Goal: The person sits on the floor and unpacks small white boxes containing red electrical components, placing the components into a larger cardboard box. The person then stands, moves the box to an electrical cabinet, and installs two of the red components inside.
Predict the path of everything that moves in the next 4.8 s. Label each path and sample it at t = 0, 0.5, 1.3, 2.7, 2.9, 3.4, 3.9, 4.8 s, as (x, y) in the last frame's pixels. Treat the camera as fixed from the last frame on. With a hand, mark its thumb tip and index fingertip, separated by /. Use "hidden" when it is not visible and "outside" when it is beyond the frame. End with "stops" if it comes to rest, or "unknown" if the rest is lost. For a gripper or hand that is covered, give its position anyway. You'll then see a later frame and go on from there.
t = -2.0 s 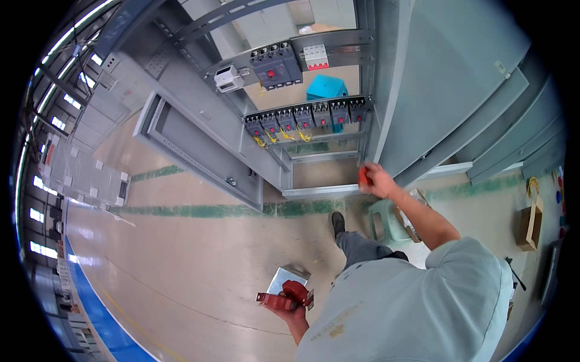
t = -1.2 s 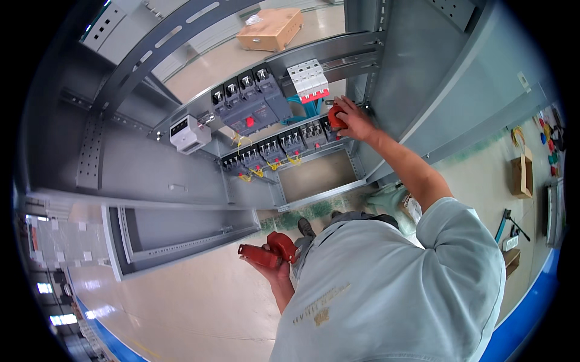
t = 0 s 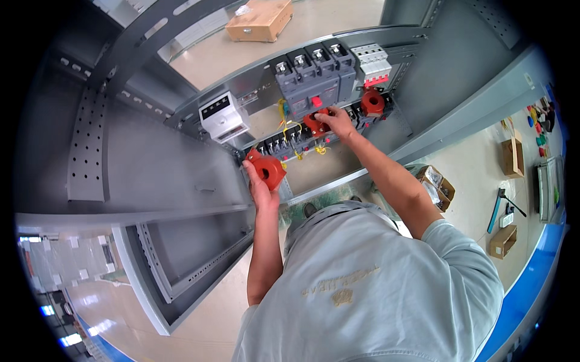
red ring-shaped current transformer: (266, 171) (269, 164) (270, 161) (277, 151) (273, 147) (273, 147) (262, 148) (350, 216)
left hand: (243, 164)/(257, 157) (250, 159)/(261, 153) (260, 160)/(264, 151) (275, 150)/(273, 144) (270, 145)/(269, 141) (269, 143)/(268, 140) (260, 148)/(259, 143) (345, 207)/(346, 203)
right hand: (317, 114)/(318, 112) (321, 115)/(328, 113) (319, 122)/(329, 114) (364, 207)/(367, 202) (367, 207)/(369, 202) (372, 203)/(374, 200) (381, 211)/(383, 210) (424, 198)/(428, 197)

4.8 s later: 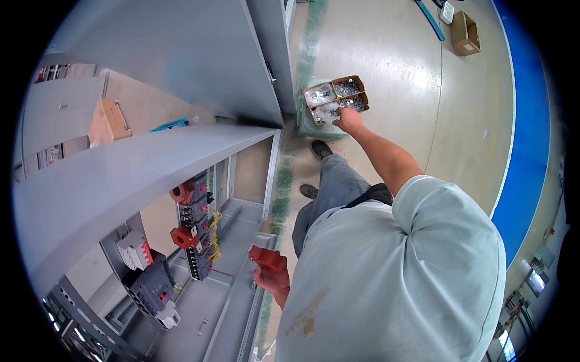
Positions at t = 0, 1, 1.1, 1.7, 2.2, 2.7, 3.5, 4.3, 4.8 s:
red ring-shaped current transformer: (268, 260) (284, 245) (286, 246) (275, 230) (290, 235) (283, 241) (276, 247) (291, 247) (288, 243)
left hand: (255, 267)/(258, 252) (266, 245)/(275, 238) (267, 246)/(276, 239) (253, 228)/(268, 227) (273, 244)/(274, 229) (265, 246)/(268, 234) (260, 245)/(268, 236) (274, 244)/(282, 238) (271, 239)/(278, 232)

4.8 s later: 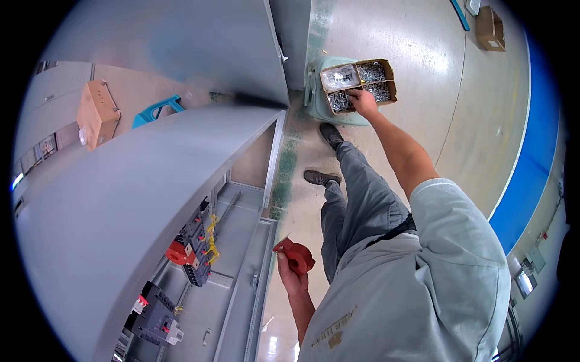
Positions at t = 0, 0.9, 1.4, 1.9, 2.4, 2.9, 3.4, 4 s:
red ring-shaped current transformer: (297, 257) (285, 283) (265, 306) (271, 297) (279, 300) (287, 308) (287, 314) (223, 355)
left hand: (278, 255)/(285, 243) (283, 279)/(250, 266) (270, 298)/(239, 295) (268, 297)/(240, 284) (253, 309)/(243, 282) (254, 312)/(238, 300) (253, 313)/(247, 308) (199, 344)/(192, 340)
right hand: (349, 97)/(348, 92) (272, 298)/(271, 294) (257, 307)/(254, 307) (250, 296)/(250, 285) (253, 293)/(259, 284) (256, 299)/(264, 294) (255, 307)/(261, 301) outside/(219, 347)

